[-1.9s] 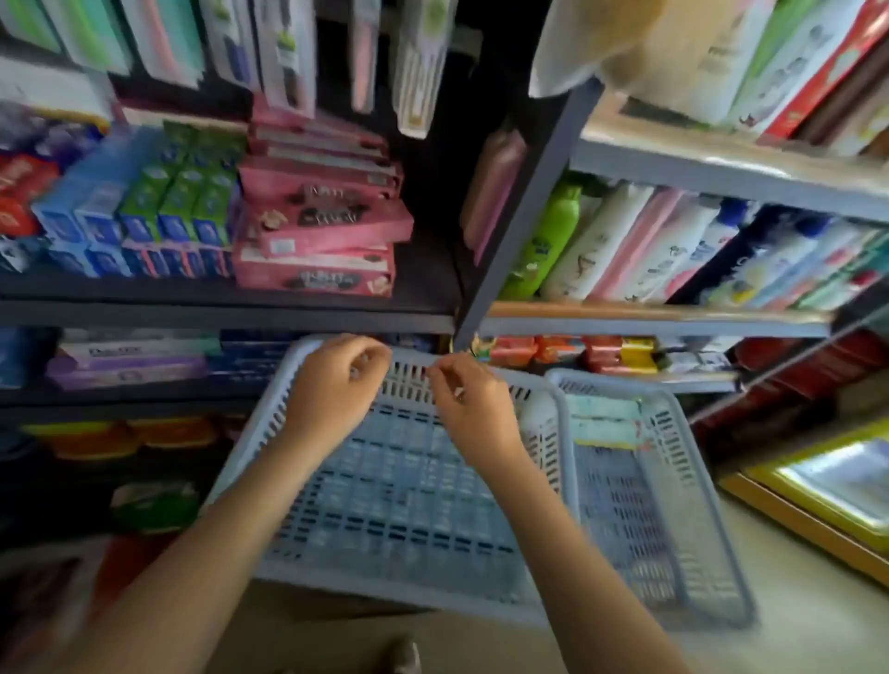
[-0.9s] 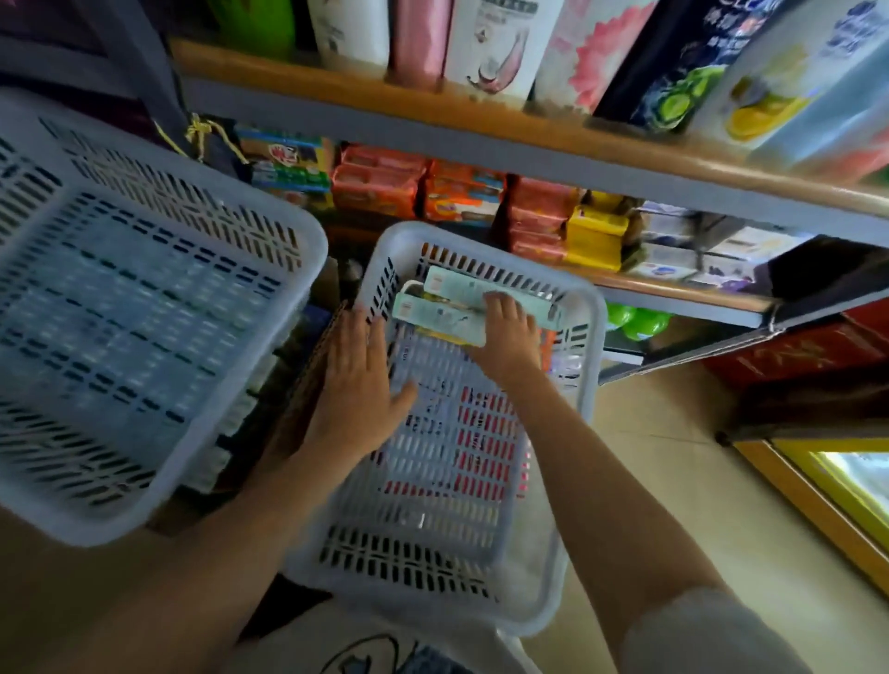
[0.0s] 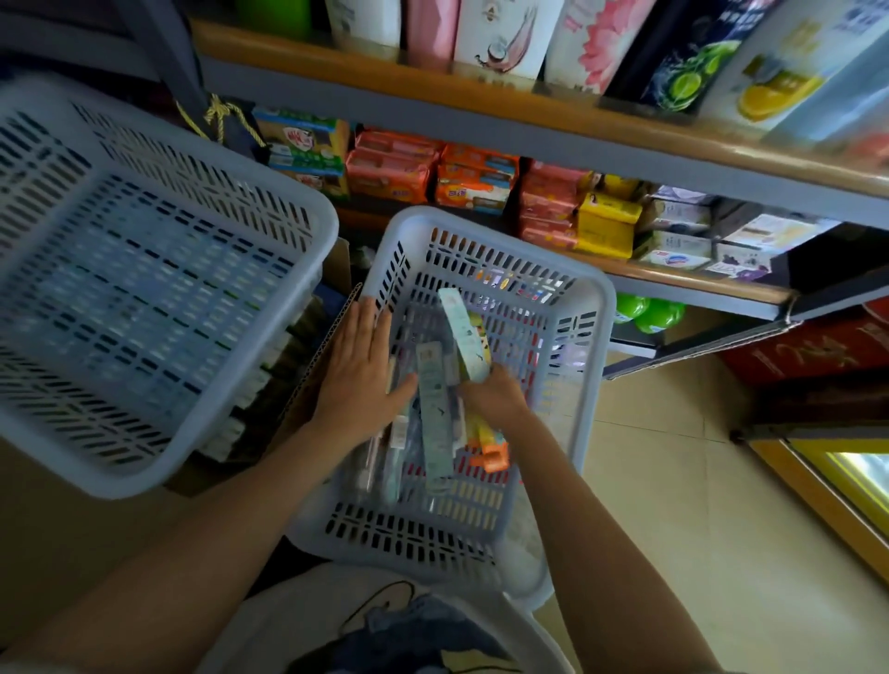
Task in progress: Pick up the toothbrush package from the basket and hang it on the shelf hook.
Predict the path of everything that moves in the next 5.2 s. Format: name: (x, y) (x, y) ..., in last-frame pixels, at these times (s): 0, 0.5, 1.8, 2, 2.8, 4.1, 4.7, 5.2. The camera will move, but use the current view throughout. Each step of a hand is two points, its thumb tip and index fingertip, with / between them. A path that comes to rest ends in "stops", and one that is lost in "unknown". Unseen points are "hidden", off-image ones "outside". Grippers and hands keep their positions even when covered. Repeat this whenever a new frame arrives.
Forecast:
toothbrush in clear white case with green sticker: (456, 403) (456, 403) (456, 403) (456, 403) (456, 403) (448, 387) (436, 407) (473, 378)
yellow pack with blue toothbrush: (464, 336) (443, 369) (437, 455) (468, 453) (502, 359) (359, 449) (396, 400) (358, 366)
yellow pack with green toothbrush: hidden (441, 426) hidden hidden (410, 378) (360, 395) (365, 355) (369, 318)
yellow pack with green toothbrush: hidden (430, 436) hidden hidden (373, 413) (331, 470) (368, 409) (322, 356)
left hand: (418, 366)/(379, 301) (439, 370)/(458, 369) (410, 458)/(442, 371) (422, 447)/(406, 420) (421, 402)/(430, 380) (380, 423)/(390, 416) (429, 402)/(432, 389) (385, 351)/(392, 355)
right hand: (457, 387)/(475, 376) (440, 354)/(430, 366) (411, 433)/(408, 444) (436, 400)/(412, 442) (469, 360)/(450, 375) (441, 397)/(459, 397) (437, 436)/(435, 384) (505, 363)/(512, 370)

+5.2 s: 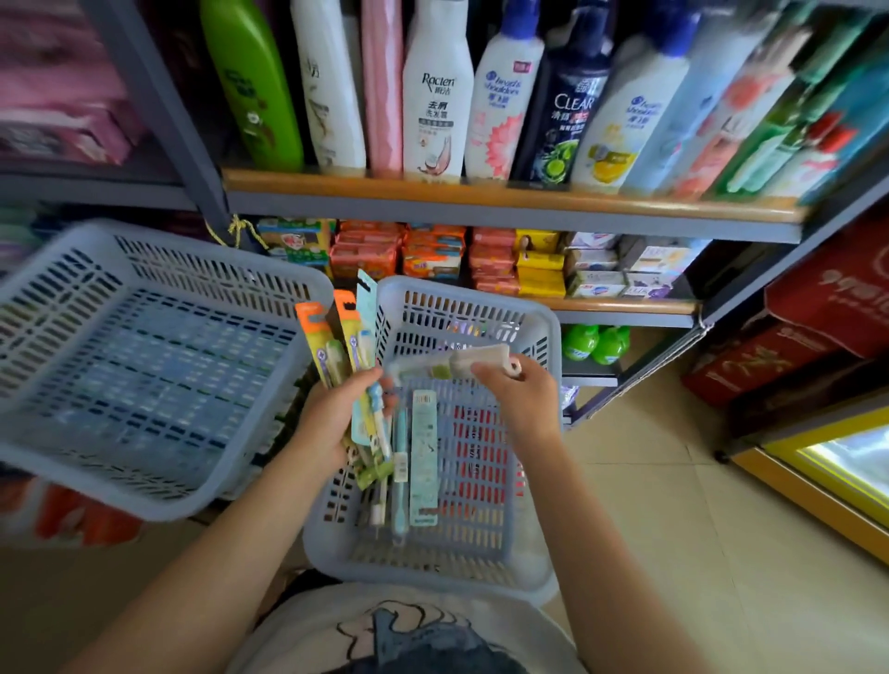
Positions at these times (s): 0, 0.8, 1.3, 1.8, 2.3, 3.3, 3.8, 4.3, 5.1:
yellow pack with pink toothbrush: (424, 457) (424, 457) (423, 453) (432, 431) (379, 358) hidden outside outside outside
toothbrush in clear white case with green sticker: (451, 366) (373, 441) (354, 456) (361, 456) (312, 434) hidden outside outside outside
yellow pack with blue toothbrush: (363, 386) (332, 429) (318, 437) (320, 439) (271, 394) outside outside outside outside
yellow pack with green toothbrush: (367, 347) (355, 405) (342, 405) (340, 424) (299, 381) outside outside outside outside
yellow pack with green toothbrush: (333, 382) (324, 457) (317, 470) (309, 482) (5, 495) outside outside outside outside
left hand: (382, 371)/(388, 375) (379, 427)/(386, 417) (365, 429)/(358, 422) (368, 435)/(358, 427) (334, 400)/(323, 381) outside outside outside outside
right hand: (475, 364)/(483, 372) (383, 405)/(377, 400) (427, 453)/(431, 459) (431, 430)/(436, 429) (392, 370)/(368, 377) outside outside outside outside

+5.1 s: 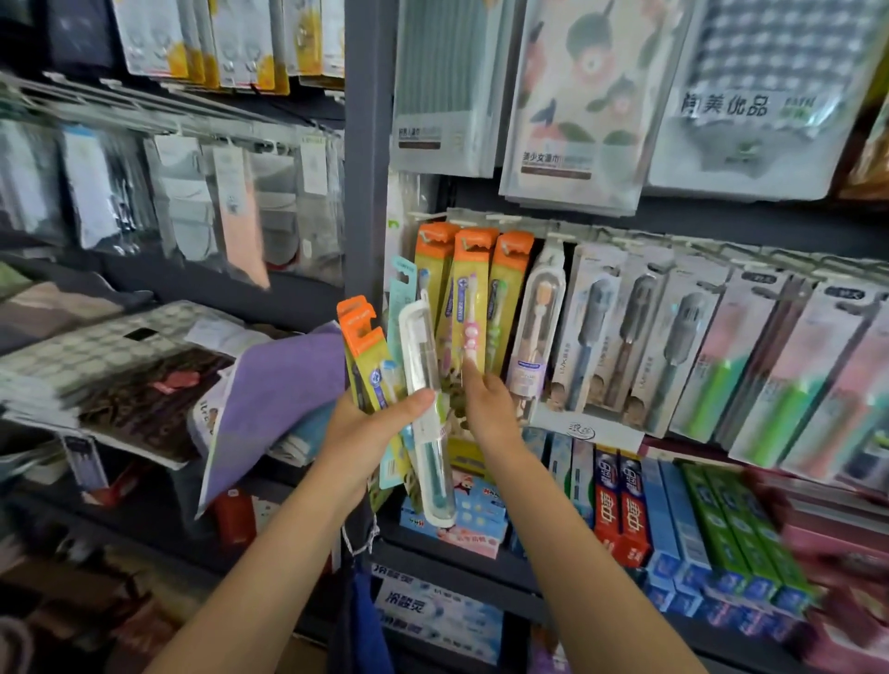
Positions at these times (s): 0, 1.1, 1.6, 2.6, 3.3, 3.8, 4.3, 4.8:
toothbrush in clear white case with green sticker: (426, 411) (495, 508) outside outside outside outside outside hidden
yellow pack with blue toothbrush: (382, 396) (428, 525) outside outside outside outside outside (512, 465)
yellow pack with green toothbrush: (400, 364) (452, 450) (819, 583) outside outside outside (659, 598) (377, 511)
yellow pack with green toothbrush: (356, 375) (400, 478) (715, 569) outside outside outside (585, 582) (345, 528)
left hand: (434, 393)/(420, 363) (469, 497)/(467, 476) (823, 618)/(801, 618) outside outside outside (630, 532)/(635, 549) (401, 479)/(407, 474)
right hand: (470, 356)/(473, 369) (483, 495)/(484, 484) outside outside outside outside (722, 601)/(705, 576) (501, 461)/(486, 458)

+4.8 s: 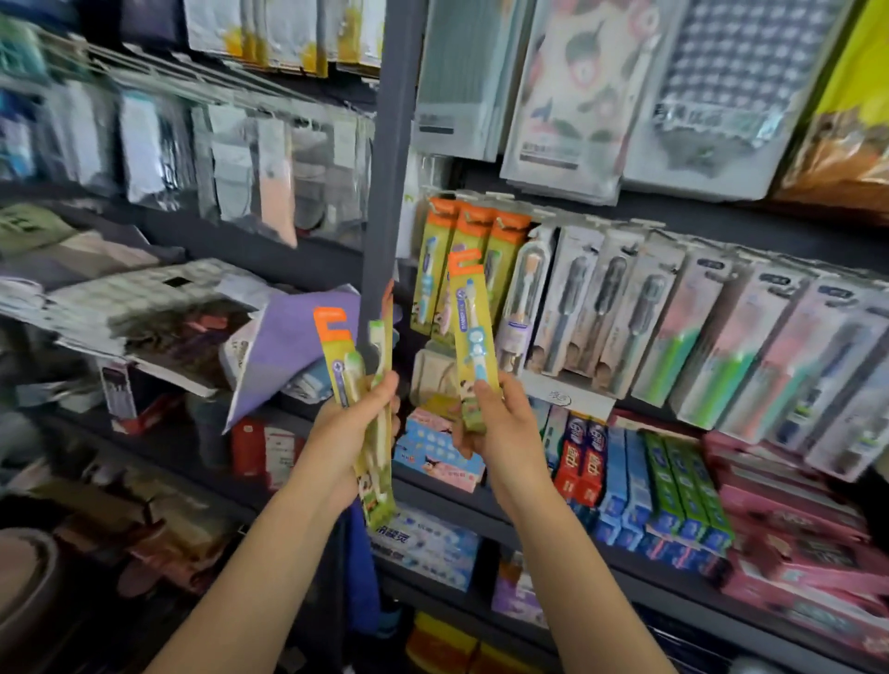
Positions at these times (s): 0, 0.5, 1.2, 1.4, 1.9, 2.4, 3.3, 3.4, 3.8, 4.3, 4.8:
yellow pack with blue toothbrush: (475, 341) (512, 283) (506, 277) (512, 273) (512, 273) hidden hidden hidden hidden hidden hidden
yellow pack with green toothbrush: (381, 396) (403, 354) (434, 358) (431, 358) (472, 311) (489, 292) (493, 281) stops
yellow pack with green toothbrush: (354, 414) (381, 377) (408, 375) (406, 376) (412, 361) (401, 368) (427, 382) (435, 373) (447, 320) (433, 272) (419, 271)
left hand: (399, 380)/(404, 385) (427, 341)/(422, 348) (462, 354)/(448, 351) (470, 347)/(444, 347) (454, 337)/(444, 354) (437, 336)/(429, 362) (435, 342)/(440, 347) (438, 342)/(444, 345) (407, 295)/(401, 288) (377, 281)/(377, 277) (374, 287)/(380, 287)
right hand: (478, 381)/(466, 378) (509, 324)/(500, 320) (477, 327)/(457, 349) (467, 345)/(452, 378) (465, 363)/(461, 364) (486, 332)/(480, 335) (469, 355)/(453, 378) (464, 355)/(444, 382) (447, 327)/(438, 331) (428, 283)/(426, 293) (410, 283)/(404, 301)

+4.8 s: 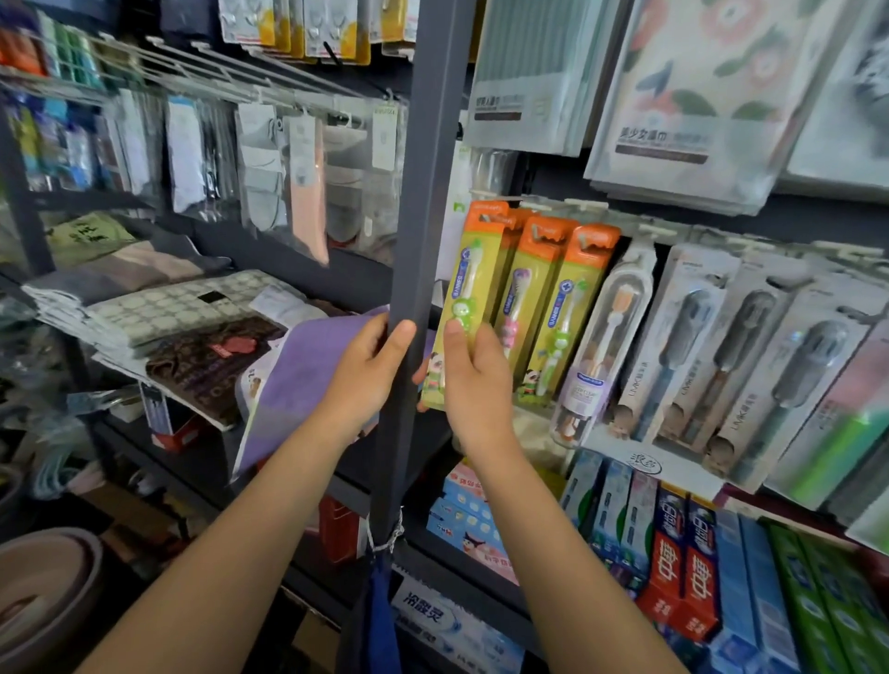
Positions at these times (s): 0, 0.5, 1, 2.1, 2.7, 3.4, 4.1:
left hand: (406, 324)/(416, 323) (408, 323)/(418, 320) (407, 320)/(413, 313) outside unknown
right hand: (452, 323)/(444, 345) (453, 319)/(443, 342) (454, 348)/(441, 377) outside unknown

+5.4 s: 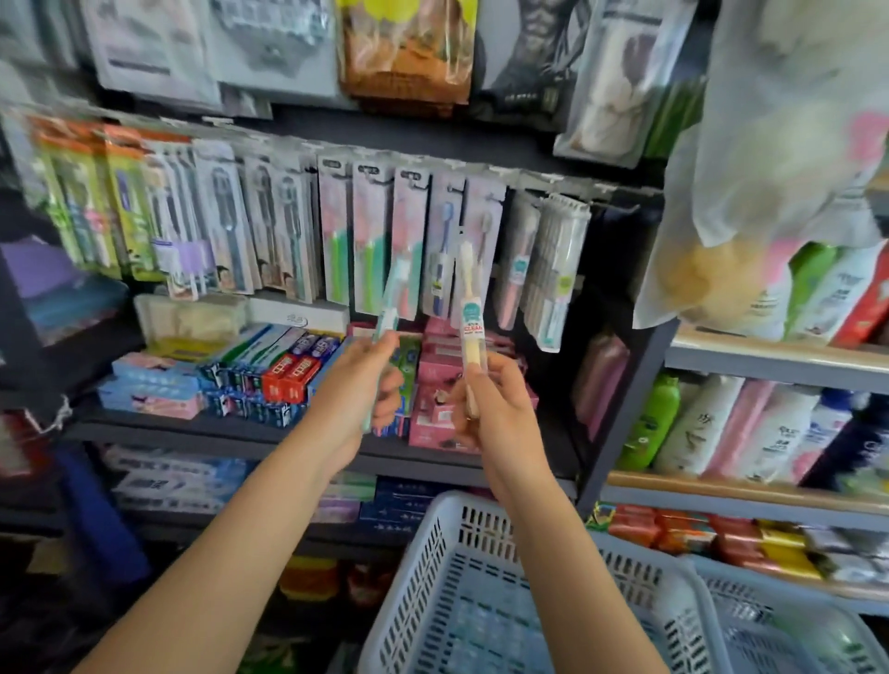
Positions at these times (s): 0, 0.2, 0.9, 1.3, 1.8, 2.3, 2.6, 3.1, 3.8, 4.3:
cream toothbrush in slim clear tube: (471, 327) (521, 280) (548, 260) (533, 263) (533, 266) hidden hidden hidden hidden hidden
teal toothbrush in slim clear tube: (385, 341) (429, 303) (484, 298) (481, 302) (508, 312) (527, 273) (522, 269) (529, 271) (523, 266) (523, 263)
left hand: (393, 334)/(403, 347) (426, 303)/(437, 328) (469, 292)/(488, 315) (466, 299)/(481, 322) (501, 318)/(501, 321) (525, 280)/(525, 282) (522, 276)/(524, 278) (524, 279)/(526, 287) (510, 303)/(508, 314) (552, 318)/(553, 306)
right hand: (471, 366)/(465, 367) (518, 322)/(505, 323) (532, 298)/(518, 315) (519, 304)/(498, 323) (509, 316)/(495, 334) (535, 257)/(522, 267) (530, 251)/(515, 267) (532, 250)/(525, 268) (518, 298)/(505, 317) (573, 314)/(574, 307)

